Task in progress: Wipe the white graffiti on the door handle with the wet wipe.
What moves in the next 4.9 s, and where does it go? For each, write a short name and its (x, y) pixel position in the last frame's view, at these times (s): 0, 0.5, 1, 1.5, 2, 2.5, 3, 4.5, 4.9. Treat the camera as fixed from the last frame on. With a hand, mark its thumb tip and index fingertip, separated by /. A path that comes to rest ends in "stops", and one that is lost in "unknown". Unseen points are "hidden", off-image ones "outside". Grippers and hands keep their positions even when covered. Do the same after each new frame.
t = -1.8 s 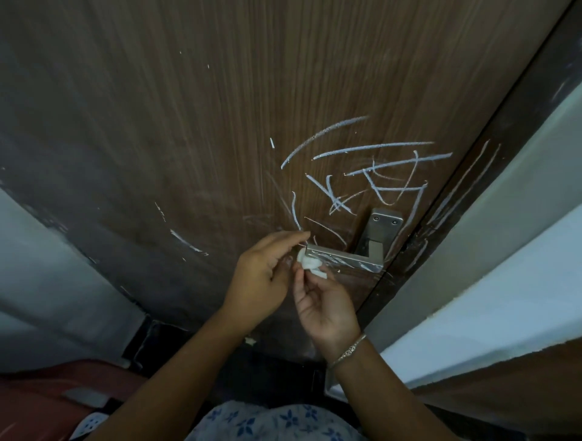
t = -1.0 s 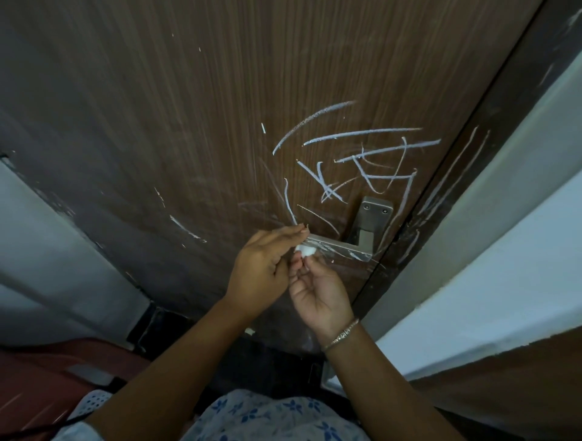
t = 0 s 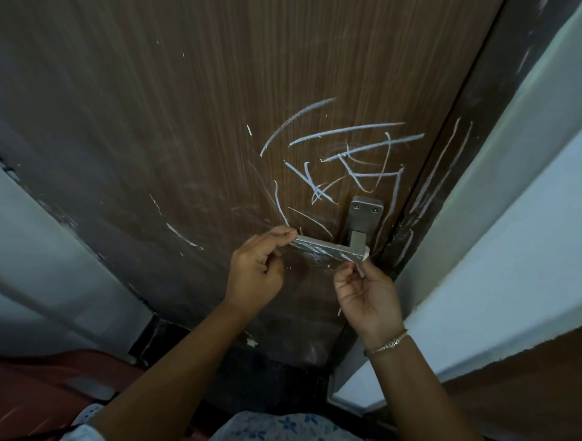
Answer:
white wet wipe: (364, 256) (351, 269) (362, 228) (292, 259) (291, 244) (298, 248) (303, 246) (326, 256) (331, 258)
right hand: (355, 255)/(355, 251) (352, 267)/(348, 258) (351, 256)/(347, 245) (294, 259)/(296, 249) (294, 251)/(296, 252) (298, 255)/(299, 255) (304, 250)/(305, 256) (328, 262)/(328, 264) (331, 268)/(331, 266)

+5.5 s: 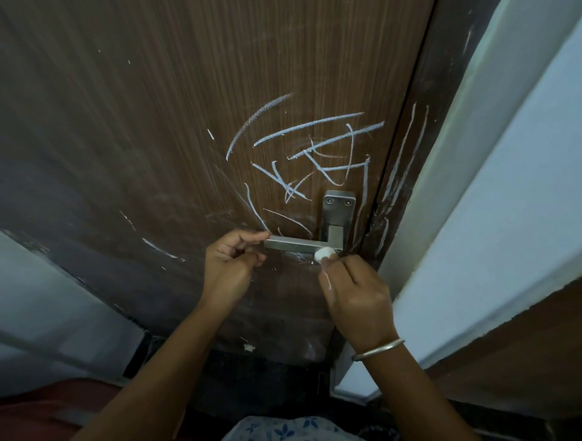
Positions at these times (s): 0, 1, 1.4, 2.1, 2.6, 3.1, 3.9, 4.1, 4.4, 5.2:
white wet wipe: (325, 254) (356, 253) (348, 246) (318, 256) (317, 231) (355, 266) (349, 232) (330, 223) (316, 233) (301, 232)
left hand: (254, 256)/(268, 235) (256, 253)/(268, 234) (257, 250)/(268, 234) (255, 252)/(268, 230) (254, 251)/(267, 234) (257, 250)/(270, 235) (259, 251)/(270, 234) (256, 252)/(269, 234) (268, 247)/(265, 227) (267, 245)/(267, 239)
right hand: (327, 259)/(328, 259) (357, 250)/(359, 234) (344, 253)/(341, 230) (317, 257)/(313, 241) (311, 246)/(318, 231) (347, 258)/(352, 255) (357, 235)/(356, 216) (339, 226)/(333, 208) (322, 244)/(312, 222) (304, 243)/(303, 224)

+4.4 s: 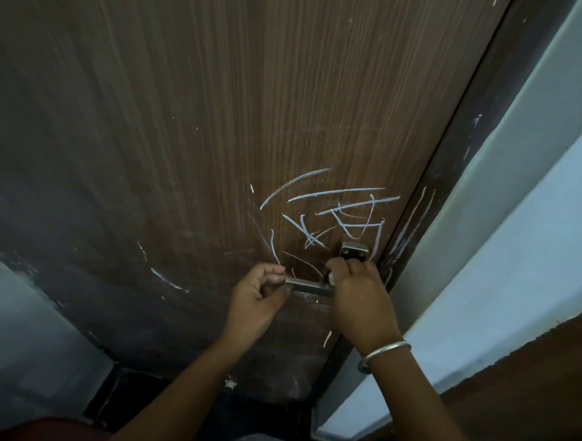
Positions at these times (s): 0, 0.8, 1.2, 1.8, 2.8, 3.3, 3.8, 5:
white wet wipe: (331, 277) (316, 275) (308, 268) (296, 257) (306, 275) (315, 274) (302, 270) (319, 270)
left hand: (288, 288)/(288, 270) (287, 286)/(289, 281) (286, 284)/(289, 281) (289, 285)/(290, 289) (286, 285)/(288, 283) (285, 285)/(288, 282) (286, 284)/(290, 286) (284, 284)/(290, 279)
right hand: (336, 288)/(327, 267) (319, 286)/(318, 268) (318, 279)/(320, 276) (291, 264)/(288, 259) (307, 268)/(307, 272) (323, 273)/(319, 274) (300, 263)/(304, 265) (330, 287)/(328, 277)

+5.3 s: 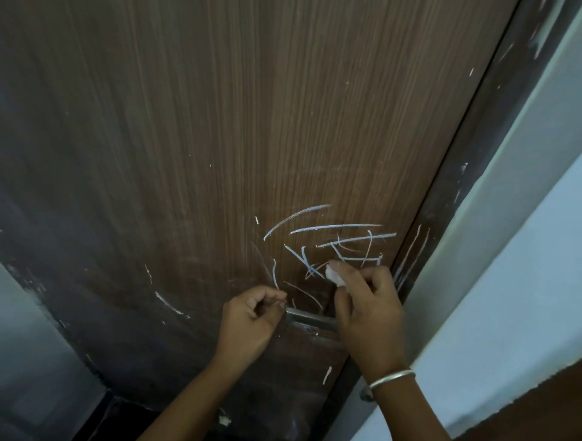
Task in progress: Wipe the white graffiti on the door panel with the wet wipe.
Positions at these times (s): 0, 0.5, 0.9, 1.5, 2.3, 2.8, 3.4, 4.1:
white wet wipe: (334, 275) (287, 208) (286, 182) (292, 181) (384, 178) (426, 182) (436, 151) (400, 237)
left hand: (281, 304)/(289, 296) (273, 245)/(255, 187) (265, 232)/(251, 174) (270, 229)/(257, 177) (293, 233)/(268, 178) (317, 246)/(294, 187) (330, 250)/(305, 193) (320, 264)/(290, 207)
right hand: (338, 282)/(336, 266) (291, 222)/(286, 209) (263, 217)/(261, 180) (272, 219)/(275, 177) (334, 213)/(378, 167) (368, 199)/(450, 172) (372, 172)/(466, 141) (393, 241)/(395, 222)

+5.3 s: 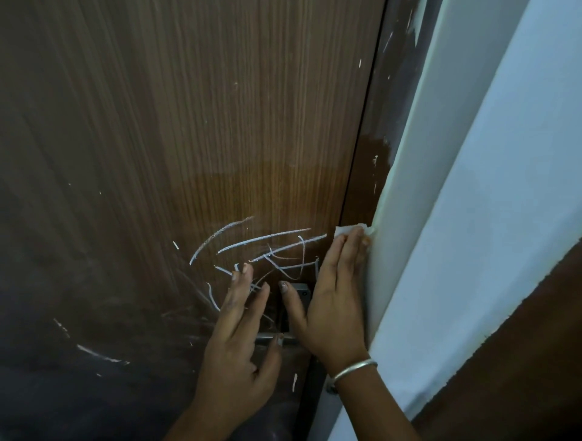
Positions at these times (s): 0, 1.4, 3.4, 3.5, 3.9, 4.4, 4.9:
white wet wipe: (353, 232) (331, 298) hidden (314, 332) (318, 309) (307, 257) (337, 224)
left hand: (280, 333)/(265, 281) (264, 357)/(265, 323) unknown
right hand: (283, 279)/(345, 232) (305, 331)/(329, 289) unknown

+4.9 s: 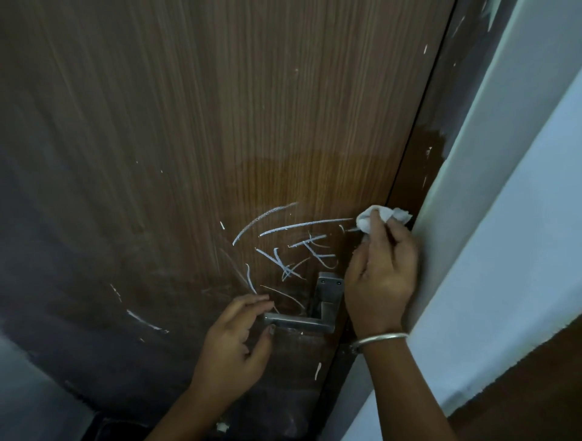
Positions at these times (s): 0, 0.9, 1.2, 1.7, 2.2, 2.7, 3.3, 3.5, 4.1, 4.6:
white wet wipe: (379, 217) (288, 216) (317, 210) (281, 228) (314, 232) (356, 241) (342, 250) (306, 259) (337, 262) (265, 263)
left hand: (274, 327)/(279, 304) (247, 314)/(245, 283) (231, 313)/(233, 284) (208, 314)/(215, 282) (212, 317)/(217, 287) (244, 319)/(249, 290) (254, 320)/(260, 291) (257, 322)/(265, 290) (254, 318)/(261, 286) (240, 318)/(247, 283)
right hand: (375, 231)/(381, 213) (246, 273)/(278, 220) (266, 259)/(308, 211) (245, 287)/(273, 234) (264, 280)/(305, 233) (294, 280)/(343, 242) (277, 298)/(327, 251) (269, 315)/(298, 262) (268, 300)/(321, 271) (244, 324)/(260, 275)

